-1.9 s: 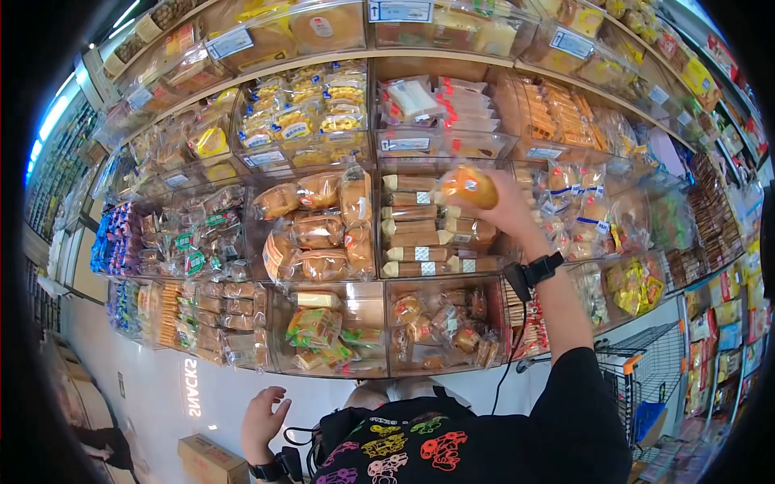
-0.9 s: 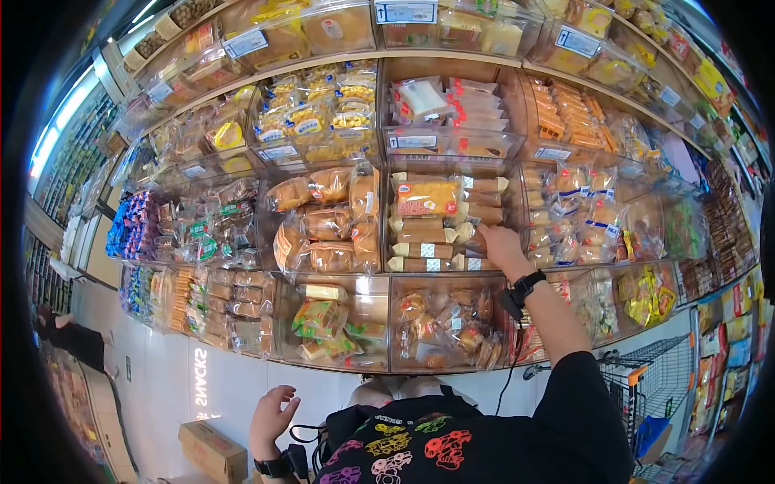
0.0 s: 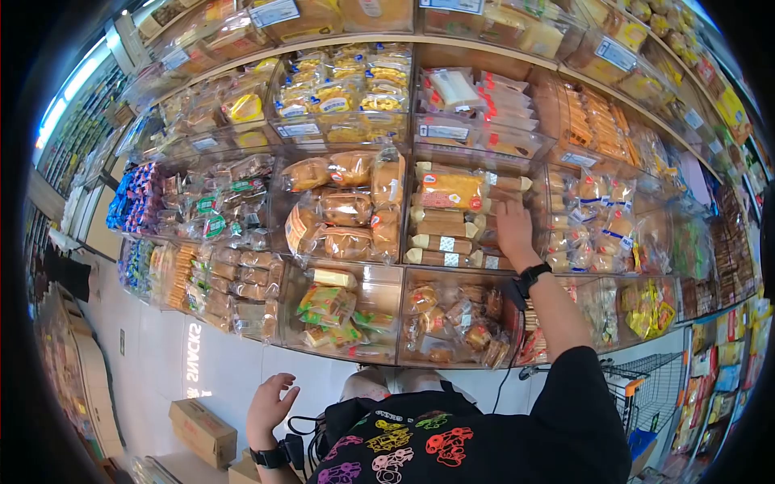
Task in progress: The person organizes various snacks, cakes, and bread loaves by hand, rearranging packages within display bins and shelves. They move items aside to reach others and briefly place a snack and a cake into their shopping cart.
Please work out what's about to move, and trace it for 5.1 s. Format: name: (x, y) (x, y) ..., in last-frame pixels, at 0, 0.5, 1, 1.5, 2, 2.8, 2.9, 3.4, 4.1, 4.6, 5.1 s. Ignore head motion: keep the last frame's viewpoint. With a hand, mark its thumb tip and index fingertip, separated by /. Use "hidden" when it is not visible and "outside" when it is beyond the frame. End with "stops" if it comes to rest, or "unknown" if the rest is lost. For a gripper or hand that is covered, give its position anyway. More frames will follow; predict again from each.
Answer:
brown cake in red-edged wrapper: (369, 352) (369, 352) (369, 352) hidden hidden (363, 287) (364, 287) (369, 286) (379, 286) stops
left hand: (298, 391)/(292, 380) (293, 395)/(287, 386) (295, 395)/(288, 386) (275, 365)/(270, 356) (327, 303)/(309, 290) (322, 291)/(326, 269) (322, 290)/(328, 273) (323, 299)/(323, 276) (331, 293)/(337, 277) (334, 286)/(341, 275) (339, 319)/(339, 304)
right hand: (498, 222)/(498, 209) (488, 264)/(491, 244) (491, 265)/(488, 246) (500, 249)/(501, 236) (328, 304)/(344, 295) (362, 298)/(369, 283) (368, 299)/(372, 284) (367, 298)/(372, 279) (379, 294)/(379, 279) (372, 290)/(370, 274) (363, 320)/(360, 302)

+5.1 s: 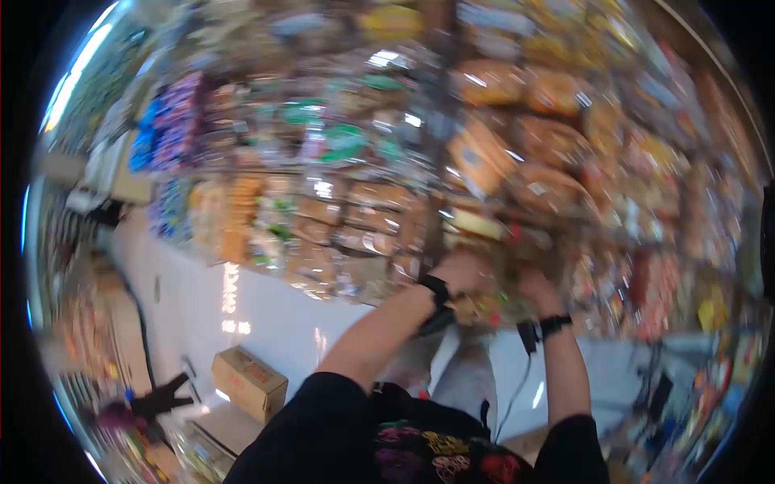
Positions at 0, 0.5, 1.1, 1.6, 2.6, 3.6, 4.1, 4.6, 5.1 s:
green and yellow cake packet: (486, 263) (489, 262) (496, 255) (496, 255) (496, 255) (472, 255) (470, 246) stops
brown cake in green-edged wrapper: hidden (523, 265) (528, 252) stops
clear cake packet with green label: (485, 301) (485, 301) (493, 299) (500, 298) (504, 289) (491, 273) (499, 302) (510, 303) (481, 298)
left hand: (491, 281)/(487, 260) (483, 283)/(494, 255) (502, 302)/(511, 282) (492, 301)/(500, 284) (487, 278)/(486, 278) (461, 266)/(470, 238) (483, 319)/(491, 284) (497, 312)/(507, 294) (458, 302)/(461, 279)
right hand: (508, 280)/(506, 258) (530, 274)/(529, 262) (531, 257)/(533, 248) (518, 311)/(514, 304) (528, 266)/(530, 252) (501, 277)/(502, 277) (513, 273)/(508, 260) (519, 294)/(516, 283) (503, 298)/(499, 284)

